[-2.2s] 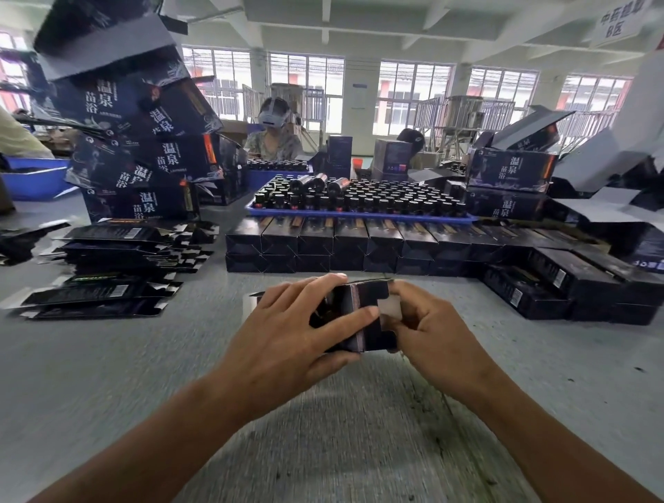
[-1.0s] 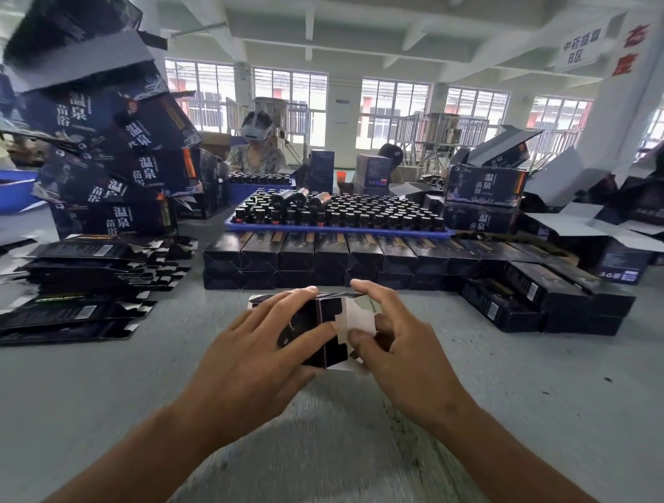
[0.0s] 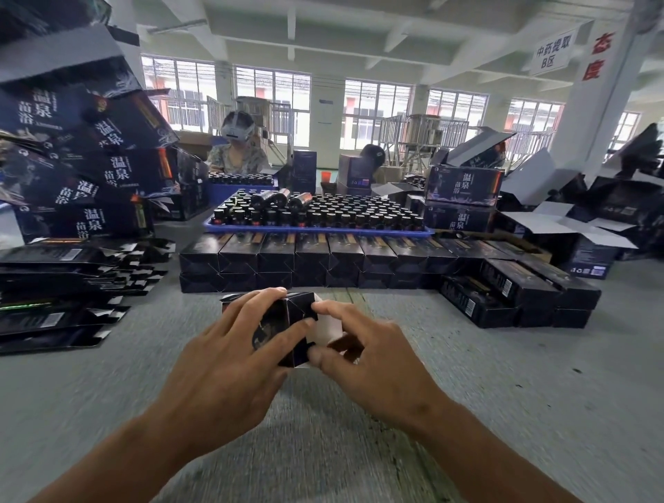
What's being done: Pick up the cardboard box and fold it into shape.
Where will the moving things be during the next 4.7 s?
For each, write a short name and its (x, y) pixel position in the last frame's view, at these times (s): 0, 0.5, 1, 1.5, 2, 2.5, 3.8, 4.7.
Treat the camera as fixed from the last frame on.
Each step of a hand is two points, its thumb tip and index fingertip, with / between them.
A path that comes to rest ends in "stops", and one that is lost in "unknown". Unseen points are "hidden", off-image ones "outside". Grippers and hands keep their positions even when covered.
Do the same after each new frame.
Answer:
black cardboard box: (278, 328) (278, 328) (283, 326) (283, 325) (288, 326) (294, 333) (297, 337) (310, 295)
left hand: (273, 380)/(295, 322) (276, 383)/(299, 320) (285, 366)/(304, 328) (283, 365)/(307, 322) (290, 369)/(299, 298) (300, 370)/(297, 289) (309, 376)/(300, 292) (274, 315)/(239, 261)
right hand: (307, 349)/(309, 298) (313, 354)/(309, 299) (316, 347)/(313, 313) (319, 346)/(317, 294) (325, 323)/(324, 302) (325, 324)/(317, 319) (325, 325)/(323, 320) (327, 348)/(336, 309)

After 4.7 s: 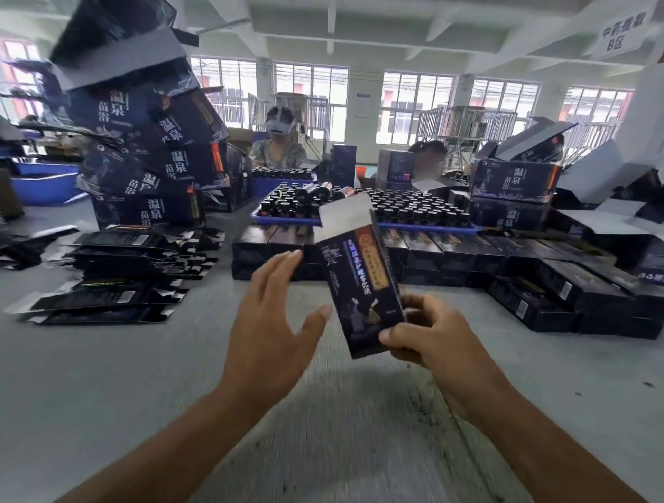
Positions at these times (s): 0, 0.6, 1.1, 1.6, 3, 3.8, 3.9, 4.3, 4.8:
black cardboard box: (362, 285) (361, 328) (357, 328) (357, 331) (359, 339) (359, 333) (352, 326) (358, 309) (539, 274)
left hand: (329, 302)/(296, 249) (353, 331)/(333, 274) (340, 309)/(343, 272) (334, 299)/(348, 282) (333, 292)/(338, 257) (344, 320)/(344, 282) (335, 310)/(331, 275) (311, 304)/(302, 284) (338, 346)/(344, 315)
right hand: (379, 337)/(386, 300) (383, 315)/(392, 278) (383, 315)/(395, 273) (393, 301)/(381, 264) (399, 297)/(390, 276) (387, 308)/(383, 268) (368, 329)/(382, 266) (364, 353)/(369, 305) (531, 287)/(547, 278)

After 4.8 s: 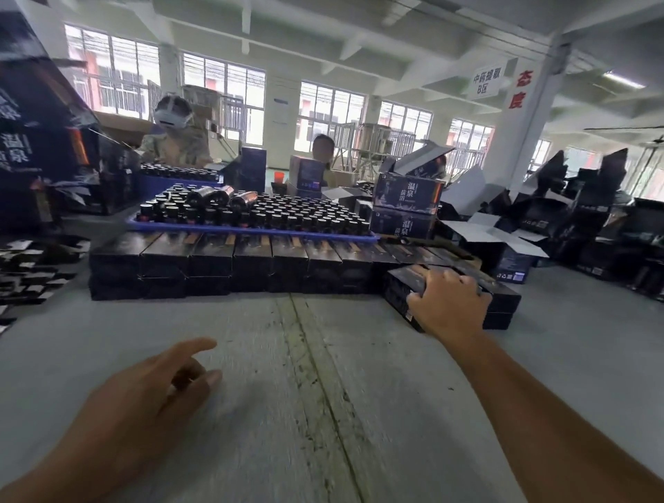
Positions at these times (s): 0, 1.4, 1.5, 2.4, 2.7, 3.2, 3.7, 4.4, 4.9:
black cardboard box: outside outside outside hidden hidden (104, 397) (114, 398) (155, 381) (203, 368)

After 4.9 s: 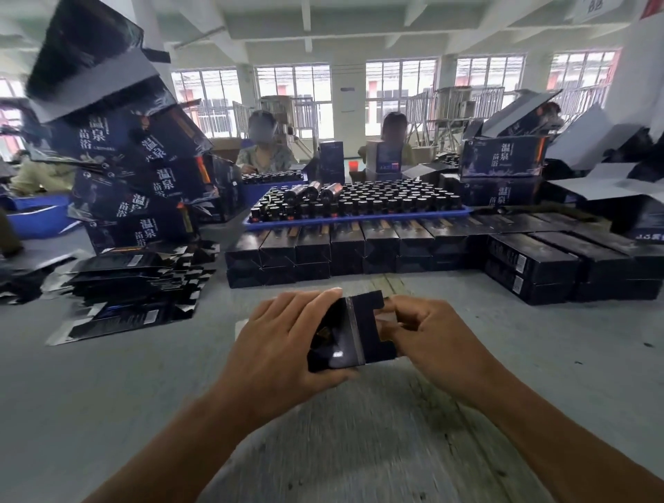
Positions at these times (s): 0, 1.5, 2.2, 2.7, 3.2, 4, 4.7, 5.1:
black cardboard box: (327, 332) (325, 322) (322, 320) (321, 317) (331, 323) (337, 324) (339, 322) (315, 308)
left hand: (356, 371)/(334, 288) (335, 360)/(340, 308) (329, 353)/(342, 309) (329, 349)/(342, 308) (344, 352)/(336, 281) (353, 354)/(341, 284) (354, 351)/(338, 277) (348, 353)/(361, 291)
right hand: (371, 321)/(359, 322) (372, 315)/(358, 294) (358, 335)/(352, 295) (374, 333)/(360, 277) (358, 322)/(357, 301) (362, 319)/(361, 308) (370, 313)/(363, 309) (346, 337)/(362, 277)

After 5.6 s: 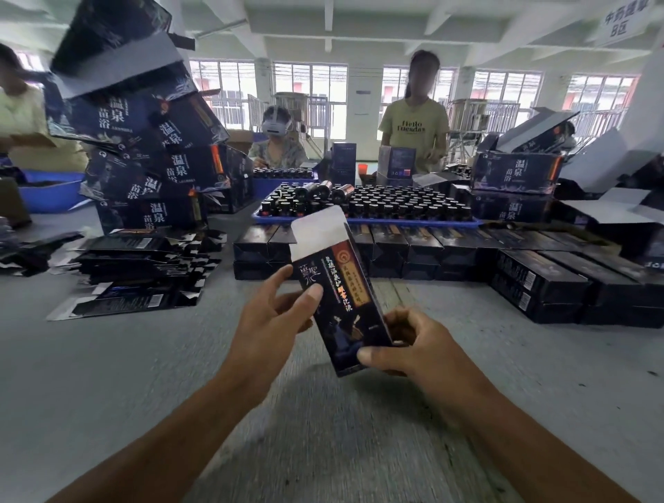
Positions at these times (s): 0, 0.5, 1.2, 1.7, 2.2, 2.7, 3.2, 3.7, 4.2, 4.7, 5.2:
black cardboard box: (341, 301) (361, 328) (361, 329) (362, 334) (362, 336) (362, 337) (362, 337) (363, 334) (331, 315) (456, 287) (492, 296)
left hand: (319, 290)/(303, 264) (353, 329)/(338, 284) (336, 305)/(345, 272) (337, 300)/(349, 283) (336, 299)/(347, 282) (336, 288)/(334, 269) (332, 292)/(348, 275) (353, 322)/(348, 277) (306, 296)/(289, 278) (325, 323)/(328, 301) (329, 325)/(335, 321)
right hand: (357, 354)/(372, 321) (382, 315)/(391, 278) (385, 309)/(385, 260) (400, 299)/(380, 272) (403, 288)/(390, 266) (406, 293)/(395, 272) (400, 296)/(391, 282) (394, 301)/(388, 281) (339, 376)/(348, 318) (459, 312)/(473, 292) (504, 313)/(504, 305)

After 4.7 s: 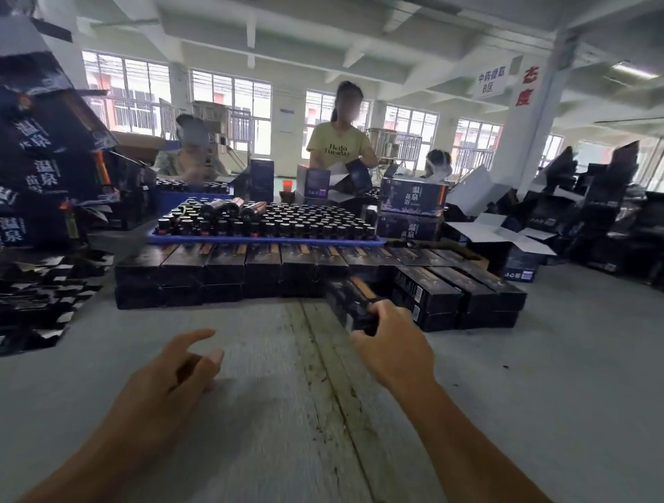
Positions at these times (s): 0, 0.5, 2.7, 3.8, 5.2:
black cardboard box: (355, 305) (388, 311) hidden (382, 310) (382, 310)
black cardboard box: hidden hidden hidden (181, 350) (203, 355)
left hand: (211, 357)/(218, 331) (216, 359)/(226, 352) unknown
right hand: (355, 330)/(369, 309) (397, 327)/(397, 319) unknown

